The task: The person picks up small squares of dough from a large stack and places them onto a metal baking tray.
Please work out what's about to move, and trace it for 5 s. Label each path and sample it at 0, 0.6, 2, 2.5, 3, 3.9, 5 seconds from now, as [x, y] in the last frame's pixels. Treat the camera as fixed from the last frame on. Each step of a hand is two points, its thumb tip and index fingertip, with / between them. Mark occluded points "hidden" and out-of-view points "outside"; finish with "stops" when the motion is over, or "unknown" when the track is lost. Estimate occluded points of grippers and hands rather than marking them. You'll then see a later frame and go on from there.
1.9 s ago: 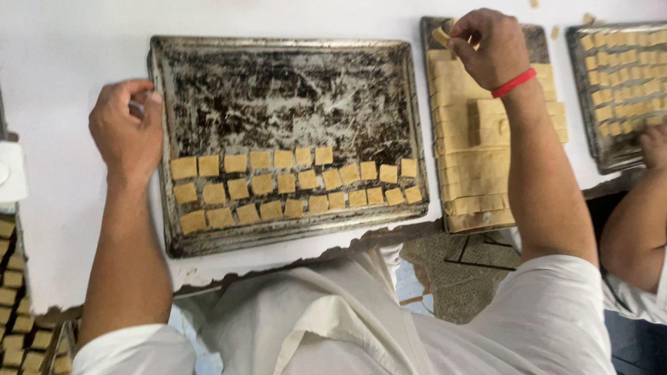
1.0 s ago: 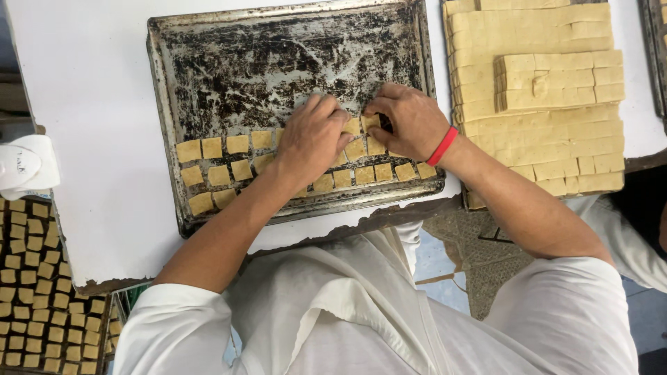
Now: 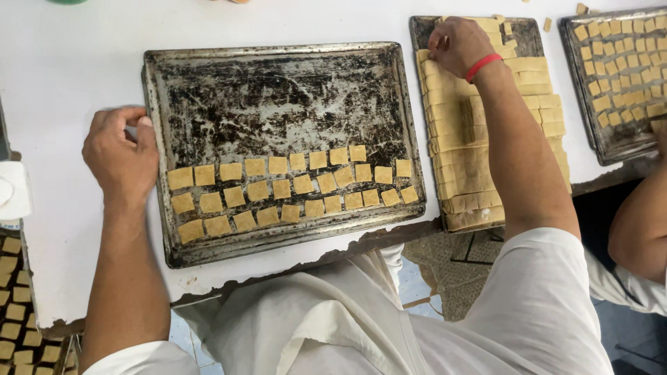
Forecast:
small dough square: hidden [437, 42] [376, 162] stops
small dough square: hidden [450, 49] [397, 158] stops
small dough square: hidden hidden hidden hidden hidden [195, 146] [160, 158]
small dough square: hidden hidden hidden hidden hidden [217, 144] [192, 152]
left hand: [140, 125]/[142, 120] [139, 121]/[139, 116] [329, 140]/[319, 117] [174, 159]/[162, 149] [164, 154]/[159, 148] [194, 156]/[184, 141] [120, 147]/[123, 138]
right hand: [432, 52]/[434, 49] [448, 37]/[449, 38] [435, 69]/[430, 61] unknown

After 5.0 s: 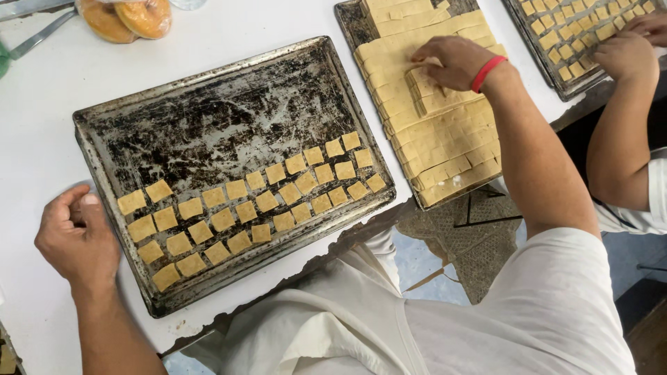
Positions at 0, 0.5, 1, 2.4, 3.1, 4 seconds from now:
stack of dough strips: [425, 81] [424, 87] [425, 85] [223, 122] stops
left hand: [87, 206]/[87, 197] [89, 205]/[88, 196] [88, 210]/[89, 198] [221, 135]/[210, 127] [186, 199]/[181, 198] [215, 127]/[209, 129]
right hand: [423, 68]/[414, 57] [425, 84]/[422, 77] [427, 85]/[424, 71] [238, 126]/[236, 112] [211, 186]/[219, 185] [239, 115]/[246, 118]

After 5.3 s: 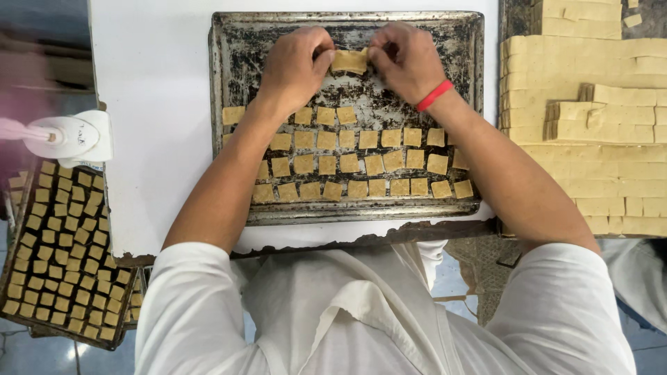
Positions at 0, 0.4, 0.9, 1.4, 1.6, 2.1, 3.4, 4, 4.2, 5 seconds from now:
stack of dough strips: [349, 65] [349, 65] [347, 61] [351, 57] [351, 57] [358, 52] [361, 57] [361, 57] [348, 56] hidden
small dough square: [341, 59] [364, 113] [376, 110] stops
small dough square: [360, 59] [381, 108] [388, 108] [388, 108] [388, 108] [388, 108] [388, 108] [388, 108] [388, 108] hidden
small dough square: hidden hidden hidden hidden [406, 92] [419, 107] [419, 107] [419, 107] hidden hidden
small dough square: hidden hidden hidden [400, 65] [422, 91] hidden hidden hidden hidden [405, 109]
left hand: [335, 60]/[329, 62] [361, 108]/[355, 110] [337, 75]/[331, 63] [345, 63]/[343, 68] [397, 92]/[391, 92] [355, 61]/[351, 50] [450, 95]/[444, 95] [341, 52]/[338, 41] [335, 45]/[331, 49] [252, 87]/[249, 83]
right hand: [372, 53]/[376, 58] [386, 97]/[388, 97] [359, 69]/[366, 62] [413, 61]/[416, 73] [433, 93]/[440, 94] [406, 87]/[415, 76] [485, 89]/[484, 91] [389, 64]/[395, 50] [360, 50]/[367, 52] [284, 83]/[291, 83]

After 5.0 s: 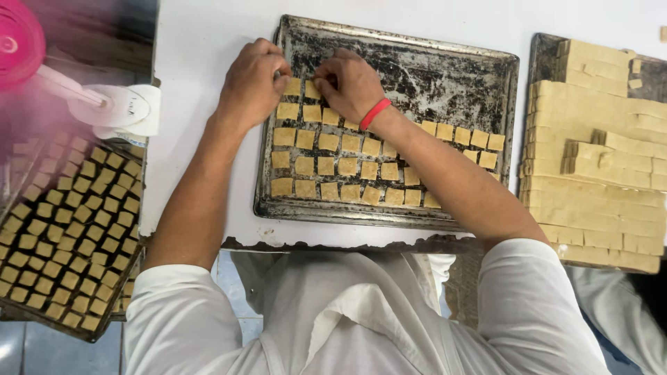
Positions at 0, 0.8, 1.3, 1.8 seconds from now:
left hand: [289, 80]/[286, 76] [273, 56]/[278, 47] [274, 56]/[272, 42] [273, 56]/[271, 41]
right hand: [320, 83]/[325, 84] [375, 123]/[379, 106] [390, 131]/[397, 114] [412, 130]/[417, 116]

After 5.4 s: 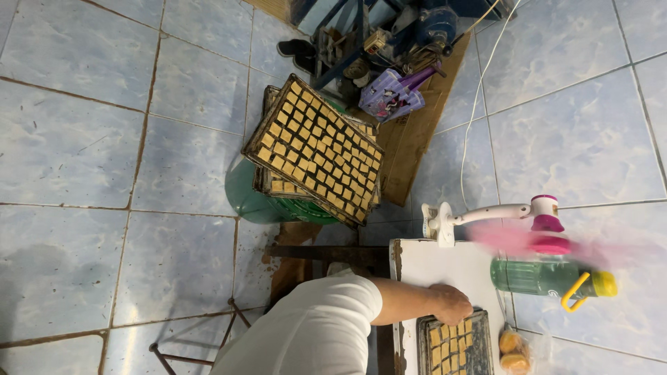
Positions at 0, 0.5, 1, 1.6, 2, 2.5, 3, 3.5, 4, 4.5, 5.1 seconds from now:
small dough square: hidden hidden hidden [499, 337] [481, 286] hidden hidden hidden hidden hidden hidden
small dough square: hidden hidden hidden hidden hidden hidden hidden [502, 340] [495, 332] [485, 330] hidden
small dough square: hidden hidden hidden hidden hidden hidden hidden [492, 337] [471, 334] [473, 337] hidden
small dough square: hidden hidden hidden [500, 360] [490, 344] [477, 322] [482, 319] hidden hidden hidden [481, 349]
left hand: [454, 320]/[452, 320] [452, 317]/[452, 320] [456, 256]/[462, 252] [506, 341]/[500, 337] [488, 292]/[484, 288] [493, 327]/[489, 322] [496, 324]/[503, 323] [494, 328]/[500, 324] [473, 326]/[487, 324] [466, 321]/[482, 317] [493, 353]/[488, 346]

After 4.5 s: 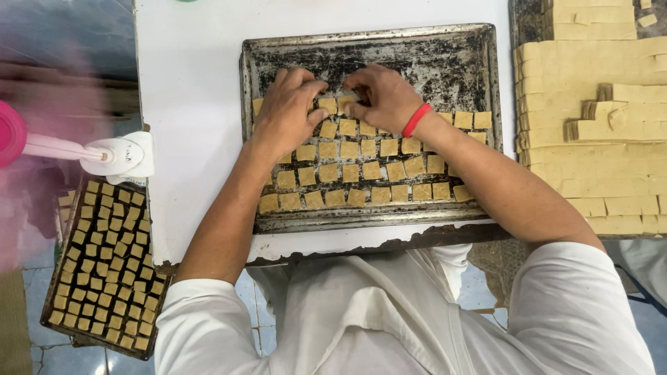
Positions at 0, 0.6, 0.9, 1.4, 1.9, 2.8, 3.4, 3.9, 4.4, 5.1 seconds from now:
small dough square: [346, 104] hidden hidden hidden hidden hidden [366, 94] stops
small dough square: hidden [360, 81] [358, 81] [358, 98] [359, 99] [360, 101] [360, 101] [360, 101] hidden hidden
small dough square: hidden [365, 81] [381, 83] [389, 77] [393, 88] [400, 96] [400, 96] [400, 96] hidden hidden
small stack of dough squares: hidden hidden hidden hidden hidden hidden [581, 133] [574, 129] [511, 94] [457, 80]
left hand: [326, 116]/[322, 88] [357, 91]/[350, 92] [352, 89]/[350, 92] [363, 90]/[354, 89] [373, 96]/[368, 96] [358, 102]/[359, 89] [339, 88]/[346, 78] [336, 103]/[337, 88] [421, 102]/[422, 94] [430, 72]/[424, 82]
right hand: [349, 112]/[352, 95] [369, 88]/[371, 87] [389, 83]/[391, 83] [400, 74]/[400, 80] [400, 87]/[401, 90] [426, 102]/[435, 83] [613, 93]/[622, 75] [566, 147]/[567, 119] [507, 98]/[504, 78] [461, 85]/[449, 63]

